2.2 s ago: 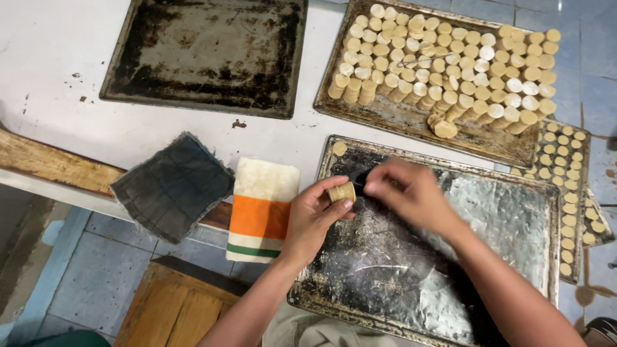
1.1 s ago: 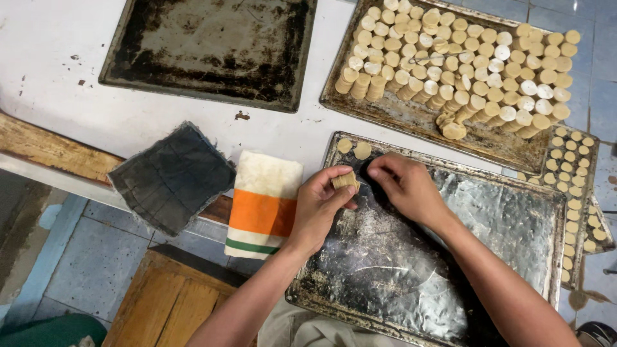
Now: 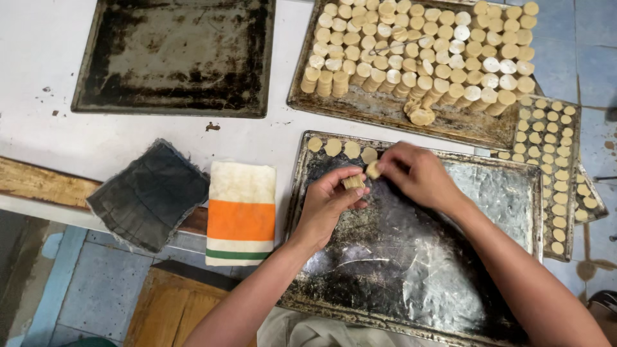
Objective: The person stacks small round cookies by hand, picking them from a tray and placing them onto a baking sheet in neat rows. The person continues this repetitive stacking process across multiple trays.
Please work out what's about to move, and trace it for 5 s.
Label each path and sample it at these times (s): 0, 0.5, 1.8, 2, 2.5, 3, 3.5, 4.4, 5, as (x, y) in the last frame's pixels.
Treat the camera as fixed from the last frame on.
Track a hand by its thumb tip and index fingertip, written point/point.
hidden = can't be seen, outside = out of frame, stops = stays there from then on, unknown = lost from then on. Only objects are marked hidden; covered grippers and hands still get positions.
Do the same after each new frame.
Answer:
stack of round cookies: (354, 181) (372, 184) (412, 194) (416, 197) (433, 200) (439, 201) (455, 205) (454, 211) (375, 205)
left hand: (360, 190)/(362, 171) (377, 192)/(377, 173) (417, 204)/(416, 186) (422, 206)/(423, 187) (435, 208)/(439, 192) (443, 211)/(446, 193) (462, 215)/(467, 196) (450, 221)/(447, 219) (376, 217)/(372, 216)
right hand: (379, 170)/(382, 167) (410, 165)/(418, 165) (431, 197)/(433, 195) (459, 179)/(469, 180) (451, 203)/(448, 204) (464, 198)/(473, 198) (477, 210)/(480, 209) (477, 220)/(477, 217) (389, 215)/(389, 214)

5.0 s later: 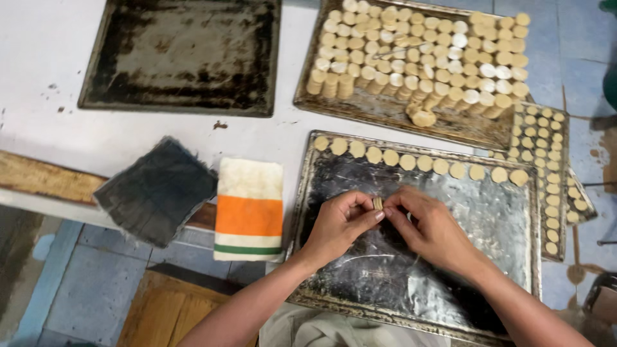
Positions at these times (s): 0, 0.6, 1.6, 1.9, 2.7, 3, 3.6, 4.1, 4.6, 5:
stack of round cookies: (377, 203) (331, 205) (311, 196) (315, 190) (335, 193) (340, 191) hidden hidden hidden hidden
left hand: (377, 216)/(374, 215) (329, 211)/(331, 211) (307, 202)/(309, 200) (315, 198)/(317, 196) (334, 195)/(340, 196) (339, 196)/(345, 196) (350, 196)/(359, 190) (383, 220)/(386, 222) (348, 213)/(352, 209) (382, 216)/(381, 203)
right hand: (390, 213)/(390, 212) (342, 211)/(343, 209) (324, 172)/(332, 168) (328, 180)/(330, 178) (348, 191)/(349, 188) (349, 197)/(352, 194) (379, 180)/(381, 176) (379, 173)/(384, 169) (374, 186)/(384, 184) (398, 195)/(406, 191)

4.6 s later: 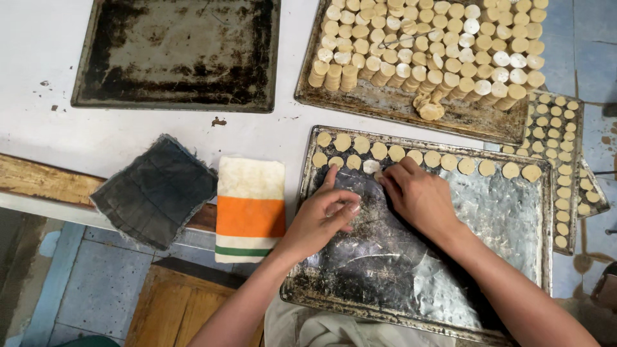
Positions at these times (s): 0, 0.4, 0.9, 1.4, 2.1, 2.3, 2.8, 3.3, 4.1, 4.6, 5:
stack of round cookies: (349, 78) (349, 78) (349, 78) (349, 78) (347, 112) (338, 197) (360, 199) (363, 196) (392, 201) (409, 207) (425, 207)
left hand: (355, 207)/(359, 202) (391, 209)/(389, 196) (402, 246)/(403, 224) (389, 226)/(394, 211) (336, 215)/(337, 189) (345, 208)/(335, 165) (367, 207)/(370, 187) (368, 204)/(371, 184) (394, 208)/(398, 191) (409, 213)/(411, 197) (425, 215)/(428, 198)
right hand: (382, 179)/(392, 177) (407, 187)/(415, 183) (433, 108)/(427, 112) (381, 103)/(388, 87) (344, 119)/(349, 102) (352, 203)/(341, 176) (378, 206)/(380, 204) (389, 194)/(393, 192) (408, 206)/(411, 200) (423, 208)/(427, 206) (438, 217)/(438, 213)

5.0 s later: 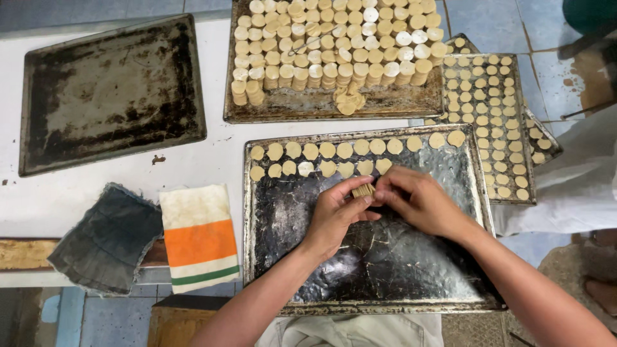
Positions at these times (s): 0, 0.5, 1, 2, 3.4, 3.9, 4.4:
stack of round cookies: (362, 191) (384, 189) (394, 191) (399, 202) (268, 207) (286, 205) (309, 206)
left hand: (369, 198)/(373, 180) (389, 198)/(391, 178) (395, 197)/(398, 182) (399, 210)/(403, 191) (271, 214)/(271, 199) (291, 212)/(293, 193) (310, 211)/(310, 212)
right hand: (381, 197)/(383, 192) (408, 184)/(409, 179) (414, 187)/(415, 184) (424, 193)/(428, 191) (285, 195)/(296, 193) (296, 204)/(300, 200) (319, 203)/(321, 201)

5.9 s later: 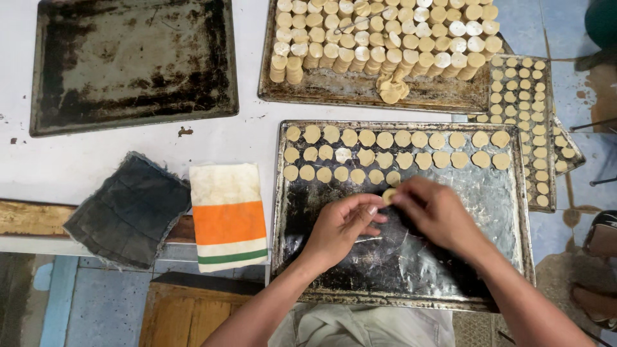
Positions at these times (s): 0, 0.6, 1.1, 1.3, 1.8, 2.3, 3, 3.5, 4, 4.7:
stack of round cookies: (294, 69) (294, 69) (291, 65) (301, 75) (274, 217) (328, 223) (389, 219) (415, 218) (444, 217) (456, 221)
left hand: (375, 209)/(384, 203) (270, 211)/(258, 185) (265, 212)/(259, 186) (264, 211)/(257, 186) (279, 224)/(278, 195) (339, 233)/(340, 211) (401, 230)/(402, 212) (422, 227)/(421, 211) (450, 226)/(454, 210) (461, 232)/(466, 212)
right hand: (397, 201)/(400, 197) (350, 133)/(363, 123) (287, 80)/(291, 58) (295, 83)/(302, 67) (287, 227)/(274, 200) (351, 228)/(352, 227) (414, 221)/(418, 215) (454, 194)/(460, 192) (475, 205)/(479, 204) (482, 224)/(479, 217)

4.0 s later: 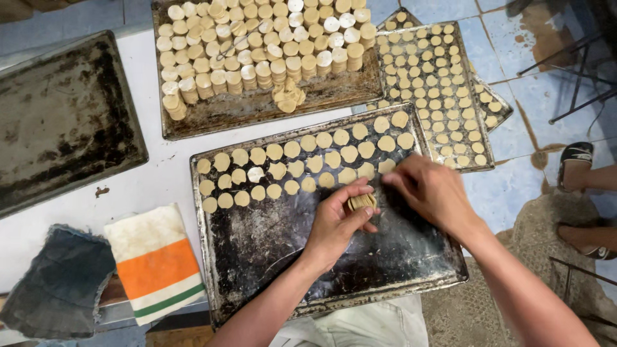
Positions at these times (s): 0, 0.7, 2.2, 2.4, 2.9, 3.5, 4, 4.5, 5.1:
stack of round cookies: (362, 201) (370, 203) (217, 244) (235, 243) (245, 238) (262, 236) (275, 231) (294, 229) (322, 223)
left hand: (369, 209)/(373, 191) (376, 213)/(382, 191) (220, 251)/(217, 234) (238, 255)/(237, 236) (250, 248)/(248, 228) (261, 245)/(259, 224) (279, 240)/(280, 218) (294, 237)/(292, 217) (323, 231)/(322, 231)
right hand: (389, 182)/(395, 180) (395, 200)/(394, 193) (230, 218)/(234, 214) (234, 213)/(239, 208) (250, 236)/(253, 230) (273, 231)/(281, 227) (283, 233)/(289, 225) (318, 207)/(321, 202) (331, 226)/(336, 219)

